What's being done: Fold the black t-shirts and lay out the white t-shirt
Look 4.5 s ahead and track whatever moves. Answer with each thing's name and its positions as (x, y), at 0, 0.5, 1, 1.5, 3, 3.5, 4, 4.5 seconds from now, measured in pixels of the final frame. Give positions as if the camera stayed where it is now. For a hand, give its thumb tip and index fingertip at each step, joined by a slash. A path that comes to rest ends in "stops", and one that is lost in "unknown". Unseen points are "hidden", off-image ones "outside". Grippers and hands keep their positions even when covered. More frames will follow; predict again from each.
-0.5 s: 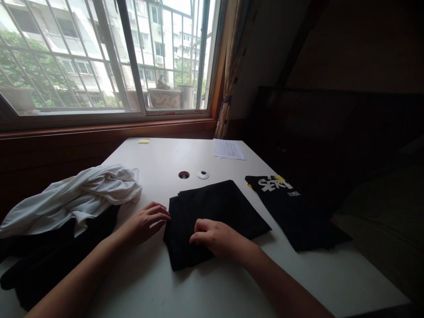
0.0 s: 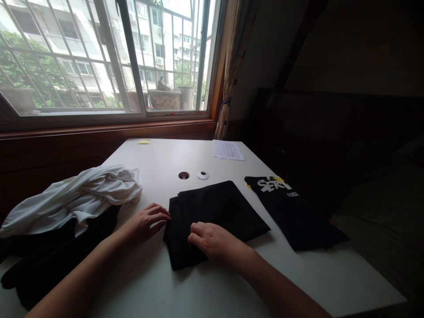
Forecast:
plain black t-shirt: (212, 219) (212, 220) (212, 220) (183, 206) (180, 211) (181, 208) (179, 209) (179, 213)
left hand: (165, 223)/(172, 222) (165, 224)/(173, 223) (165, 226)/(170, 226) (166, 237)/(165, 243) (148, 223)/(151, 223) (152, 222)/(160, 219) (146, 219)/(150, 219) unknown
right hand: (196, 242)/(192, 244) (193, 245)/(186, 247) (194, 275)/(193, 253) (218, 216)/(205, 210) (207, 236)/(206, 230) (213, 221)/(209, 219) (213, 219)/(208, 216) (205, 243)/(202, 231)

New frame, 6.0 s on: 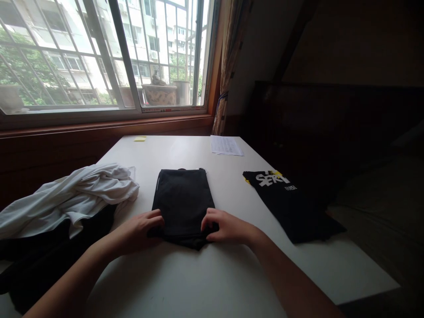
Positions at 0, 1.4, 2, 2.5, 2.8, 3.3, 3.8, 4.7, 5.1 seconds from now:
plain black t-shirt: (183, 206) (188, 197) (188, 201) (188, 200) (190, 206) (187, 218) (187, 218) (193, 233) (195, 238)
left hand: (158, 237)/(159, 232) (160, 219)/(163, 222) (162, 233)/(164, 233) (169, 238)/(180, 228) (167, 232)/(171, 233) (158, 214)/(162, 205) (168, 229)/(178, 213) (151, 213)/(161, 202) (159, 214)/(164, 200)
right hand: (210, 240)/(204, 232) (211, 202)/(208, 204) (209, 220)/(206, 223) (210, 218)/(212, 219) (211, 228)/(210, 228) (199, 258)/(185, 254) (213, 213)/(206, 205) (212, 245)/(221, 256) (210, 217)/(206, 215)

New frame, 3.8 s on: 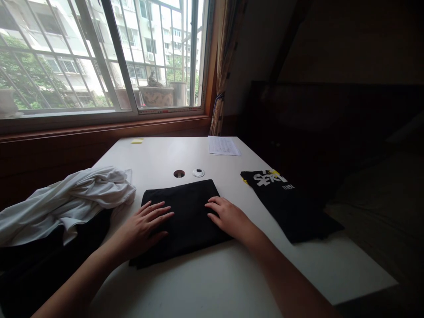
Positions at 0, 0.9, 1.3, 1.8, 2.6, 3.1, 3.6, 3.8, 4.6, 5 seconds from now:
plain black t-shirt: (184, 221) (191, 236) (192, 241) (197, 242) (179, 256) (180, 257) (181, 255) (181, 254) (187, 250) (208, 245)
left hand: (165, 233)/(175, 216) (147, 216)/(158, 204) (156, 218)/(161, 203) (152, 210)/(153, 197) (156, 212)/(155, 202) (155, 213)/(156, 203) (156, 218)/(158, 201) (156, 218)/(158, 200) (157, 221)/(160, 202) (160, 229)/(170, 218)
right hand: (210, 214)/(204, 206) (210, 247)/(219, 259) (208, 219)/(203, 217) (216, 208)/(213, 203) (213, 208)/(213, 205) (214, 201)/(215, 202) (211, 205)/(212, 200) (209, 207)/(210, 200) (211, 214)/(211, 192) (222, 205)/(226, 194)

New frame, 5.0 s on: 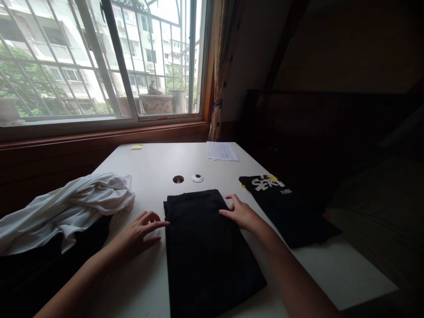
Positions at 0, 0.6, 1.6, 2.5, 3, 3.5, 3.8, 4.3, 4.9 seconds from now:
plain black t-shirt: (207, 252) (207, 248) (272, 206) (289, 208) (293, 210) (300, 214) (295, 214) (302, 210) (298, 206)
left hand: (158, 236)/(169, 225) (160, 237)/(171, 237) (158, 232)/(168, 230) stops
right hand: (220, 211)/(224, 199) (215, 223)/(216, 196) (269, 181)/(265, 161) (301, 186)/(304, 180) (312, 201)/(309, 198) (316, 209)/(323, 206) (288, 187)/(291, 189) (258, 180)/(260, 179) (245, 186)/(244, 182)

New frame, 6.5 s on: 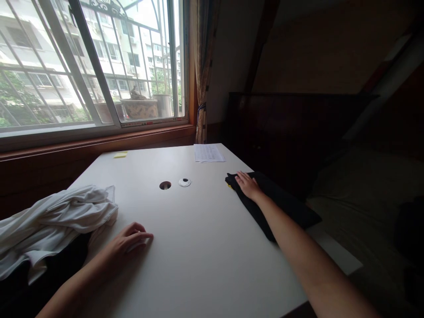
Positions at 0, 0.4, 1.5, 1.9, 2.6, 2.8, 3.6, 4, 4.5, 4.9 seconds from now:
right hand: (238, 177)/(237, 172) (252, 179)/(257, 176) (270, 189)/(272, 185) (262, 199)/(262, 190) (235, 191)/(235, 182) (229, 187)/(231, 181) (229, 190)/(230, 180) (225, 194)/(225, 182) (224, 189)/(227, 179) (223, 193)/(226, 184)

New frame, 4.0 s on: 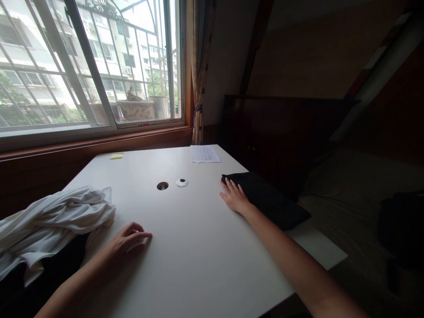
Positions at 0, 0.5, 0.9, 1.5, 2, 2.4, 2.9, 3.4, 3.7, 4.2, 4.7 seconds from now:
white t-shirt: (53, 226) (53, 226) (53, 226) (17, 237) (36, 233) (59, 229) (64, 229) (54, 232) (68, 226) (165, 173) (200, 214)
left hand: (143, 244)/(151, 238) (142, 244)/(151, 238) (141, 244)/(151, 238) (87, 225)/(95, 211) (105, 219)/(109, 217) (128, 228)/(135, 222) (142, 248)/(152, 249) (134, 246)/(143, 248) (133, 244)/(142, 243) (133, 234)/(140, 231) (122, 226)/(136, 216)
right hand: (221, 193)/(221, 182) (220, 189)/(223, 179) (219, 193)/(222, 183) (214, 199)/(214, 191) (214, 199)/(213, 191) (213, 199)/(212, 192) (191, 199)/(187, 196) (86, 222)/(85, 198) (112, 191)/(111, 191) (193, 148)/(194, 149) (206, 192)/(205, 193)

